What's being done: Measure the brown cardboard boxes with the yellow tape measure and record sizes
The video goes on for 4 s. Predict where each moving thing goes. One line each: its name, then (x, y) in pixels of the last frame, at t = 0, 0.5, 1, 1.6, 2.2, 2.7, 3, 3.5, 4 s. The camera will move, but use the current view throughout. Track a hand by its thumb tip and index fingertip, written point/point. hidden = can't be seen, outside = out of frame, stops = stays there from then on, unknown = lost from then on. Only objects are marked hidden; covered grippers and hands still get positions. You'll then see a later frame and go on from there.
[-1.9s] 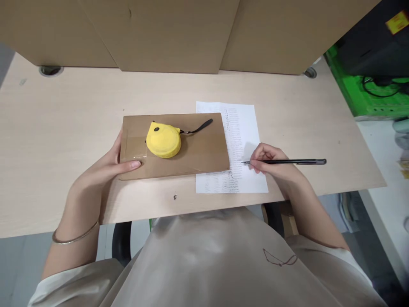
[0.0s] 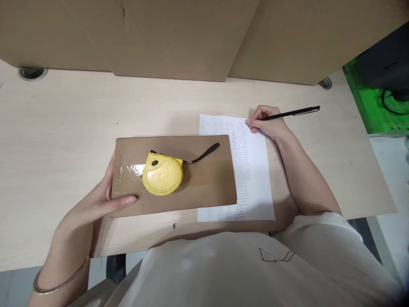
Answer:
black pen: (286, 113) (285, 113) (287, 113) (287, 114) (289, 113) (290, 112) (266, 106) (238, 139) (233, 157)
left hand: (137, 197)/(126, 145) (138, 198)/(126, 146) (138, 198)/(124, 145) (137, 197)/(124, 145) (138, 197)/(124, 146) (138, 197)/(127, 144) (140, 196)/(130, 143) (140, 193)/(130, 141) (139, 194)/(133, 142)
right hand: (238, 123)/(255, 122) (236, 120)/(257, 121) (237, 122)/(257, 121) (240, 123)/(256, 122) (240, 124)/(257, 122) (241, 121)/(259, 121) (238, 122)/(259, 130) (235, 146)/(245, 159) (202, 149)/(213, 132)

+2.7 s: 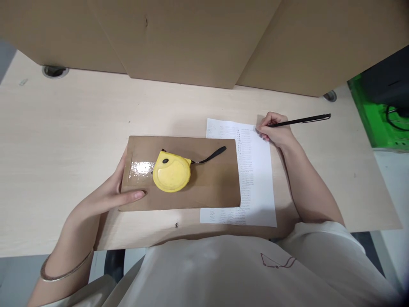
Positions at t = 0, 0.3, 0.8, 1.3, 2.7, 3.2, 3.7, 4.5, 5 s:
small brown cardboard box: (182, 172) (182, 172) (183, 170) (184, 170) (153, 155) (189, 165) (191, 168) (192, 164) (191, 161)
yellow tape measure: (172, 171) (172, 171) (172, 171) (172, 171) (251, 86) (233, 82) (155, 88) (223, 92) (219, 81)
black pen: (296, 121) (273, 114) (243, 144) (241, 167) stops
left hand: (145, 193)/(137, 142) (147, 192)/(140, 141) (147, 189)/(141, 139) (148, 190)/(144, 140) (152, 280)/(9, 170) (168, 258)/(155, 186) (179, 140)/(169, 78) (178, 137)/(162, 80) (180, 137)/(158, 78)
right hand: (247, 126)/(265, 127) (245, 128)/(265, 137) (240, 150)/(249, 164) (209, 151)/(220, 136) (276, 54)/(233, 85) (219, 71)/(220, 81) (99, 50)/(154, 102) (203, 65)/(218, 97) (181, 43)/(202, 83)

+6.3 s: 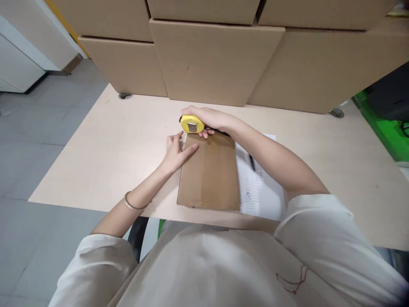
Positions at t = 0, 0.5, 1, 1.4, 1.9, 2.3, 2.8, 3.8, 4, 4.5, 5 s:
small brown cardboard box: (209, 169) (211, 169) (210, 167) (210, 167) (208, 166) (210, 147) (210, 157) (209, 166) stops
yellow tape measure: (192, 124) (240, 126) (247, 130) (238, 126) (212, 106) (249, 93) (286, 165) (170, 137) (189, 137) (267, 144) (267, 145)
left hand: (196, 145)/(186, 131) (195, 143)/(187, 119) (194, 142)/(186, 120) (195, 141)/(182, 121) (184, 193)/(172, 140) (178, 182)/(168, 158) unknown
right hand: (172, 108)/(191, 129) (227, 117)/(237, 129) (237, 121)/(242, 136) (224, 114)/(232, 129) (198, 96)/(208, 110) (244, 79)/(244, 91) (283, 154)/(271, 157) (150, 122)/(173, 140) (176, 126)/(191, 141) (257, 134)/(266, 147) (257, 134)/(265, 147)

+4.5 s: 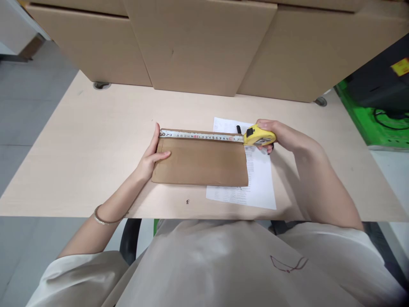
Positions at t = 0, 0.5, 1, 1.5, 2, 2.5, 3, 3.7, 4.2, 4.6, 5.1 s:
yellow tape measure: (259, 136) (259, 136) (212, 130) (211, 153) stops
black pen: (239, 130) (239, 130) (239, 130) (239, 130) (243, 143) (288, 116) (281, 120) stops
right hand: (249, 126)/(258, 138) (248, 125)/(256, 138) (196, 128)/(208, 134) (202, 160)/(210, 140) (242, 144)/(249, 149) (251, 120)/(264, 121) (245, 129)/(259, 127) stops

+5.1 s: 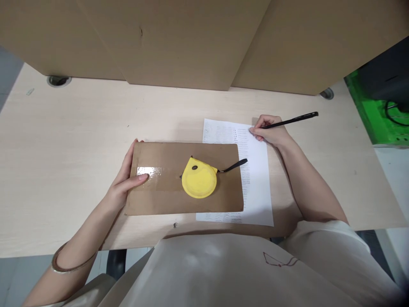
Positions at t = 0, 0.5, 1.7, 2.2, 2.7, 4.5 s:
small brown cardboard box: (186, 177) (186, 177) (188, 174) (188, 173) (184, 171) (194, 164)
yellow tape measure: (199, 178) (199, 178) (199, 178) (232, 166) (286, 165) (224, 102)
black pen: (286, 122) (287, 122) (244, 184) stops
left hand: (151, 170)/(138, 138) (151, 169)/(138, 138) (151, 170)/(139, 136) (141, 162)/(145, 139) (109, 147)/(136, 147) (182, 139)/(170, 91)
right hand: (241, 131)/(259, 131) (241, 130)/(260, 130) (238, 142)/(247, 155) (215, 176)/(226, 156) (262, 167)/(245, 145) (209, 71)/(216, 94)

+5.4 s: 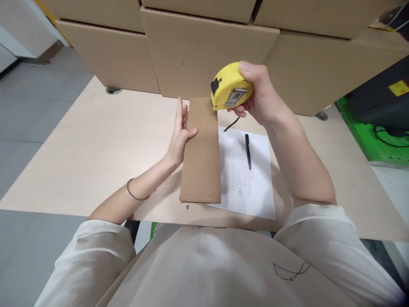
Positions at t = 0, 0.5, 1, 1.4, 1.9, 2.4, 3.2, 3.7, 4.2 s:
small brown cardboard box: (202, 151) (183, 153) (204, 166) (204, 164) (205, 163) (204, 163) (204, 159) (204, 147) (202, 158)
yellow tape measure: (231, 87) (250, 100) (191, 120) (218, 128) (247, 136) (248, 137) (228, 112) (277, 129) (268, 152)
left hand: (196, 131)/(187, 99) (172, 132)/(170, 114) (189, 144)/(178, 123) (188, 142)/(186, 121) (187, 142)/(185, 122) (187, 143)/(180, 121) (176, 188)/(169, 167) (164, 133)/(172, 131) (178, 155)/(171, 132)
right hand: (233, 52)/(227, 87) (256, 72)/(243, 98) (176, 106)/(189, 120) (200, 116)/(212, 126) (244, 126)/(246, 136) (247, 126)/(247, 136) (224, 108)/(227, 113) (271, 126)/(265, 129) (259, 151)/(257, 150)

